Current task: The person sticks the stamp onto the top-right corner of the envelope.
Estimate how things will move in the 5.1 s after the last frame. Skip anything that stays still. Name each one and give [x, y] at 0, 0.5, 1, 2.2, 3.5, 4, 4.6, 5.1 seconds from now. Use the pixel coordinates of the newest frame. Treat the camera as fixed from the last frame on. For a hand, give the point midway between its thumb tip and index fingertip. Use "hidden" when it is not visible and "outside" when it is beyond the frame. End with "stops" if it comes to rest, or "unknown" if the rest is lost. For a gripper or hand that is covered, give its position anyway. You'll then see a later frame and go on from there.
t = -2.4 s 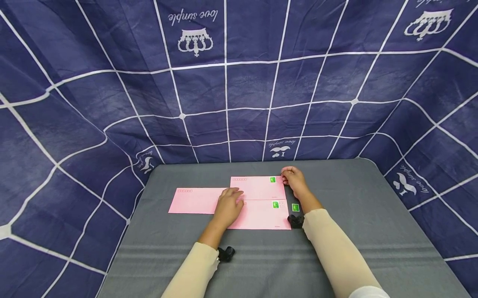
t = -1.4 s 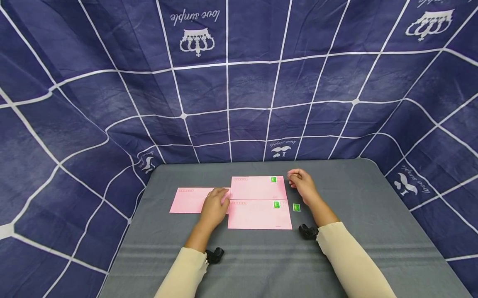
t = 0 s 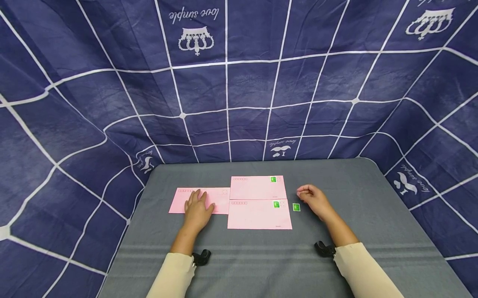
right hand: [297, 194] [298, 203] [299, 208] stops

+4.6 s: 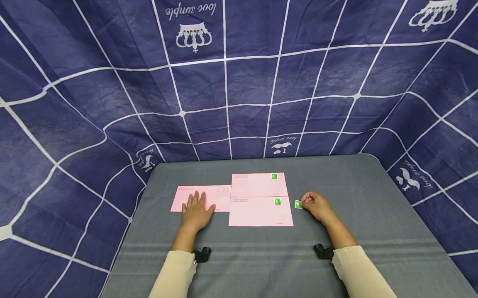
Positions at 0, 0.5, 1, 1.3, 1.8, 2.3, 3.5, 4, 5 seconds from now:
green postage stamp: [299, 204] [299, 204] [298, 204] [298, 202] [299, 202] [299, 201] [298, 198] [295, 194] [287, 191]
right hand: [301, 205] [302, 204] [301, 204] [302, 202] [301, 201] [301, 199] [300, 195] [298, 193] [290, 190]

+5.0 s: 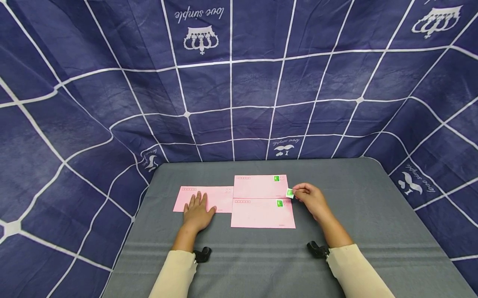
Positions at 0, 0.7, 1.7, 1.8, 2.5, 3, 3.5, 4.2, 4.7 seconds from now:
green postage stamp: [290, 193] [282, 192] [271, 191] [270, 191] [263, 191] [260, 191] [257, 191] [252, 191] [247, 190]
right hand: [292, 192] [283, 191] [272, 189] [271, 189] [263, 189] [260, 190] [257, 190] [253, 189] [247, 189]

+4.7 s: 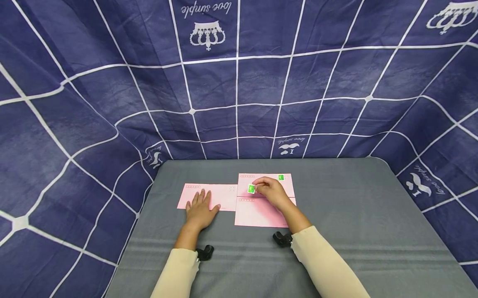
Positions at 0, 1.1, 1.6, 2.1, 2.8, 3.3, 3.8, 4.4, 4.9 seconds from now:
green postage stamp: [252, 189] [242, 187] [239, 186] [237, 187] [232, 187] [229, 188] stops
right hand: [252, 187] [243, 185] [238, 186] [236, 187] [231, 188] [228, 187] stops

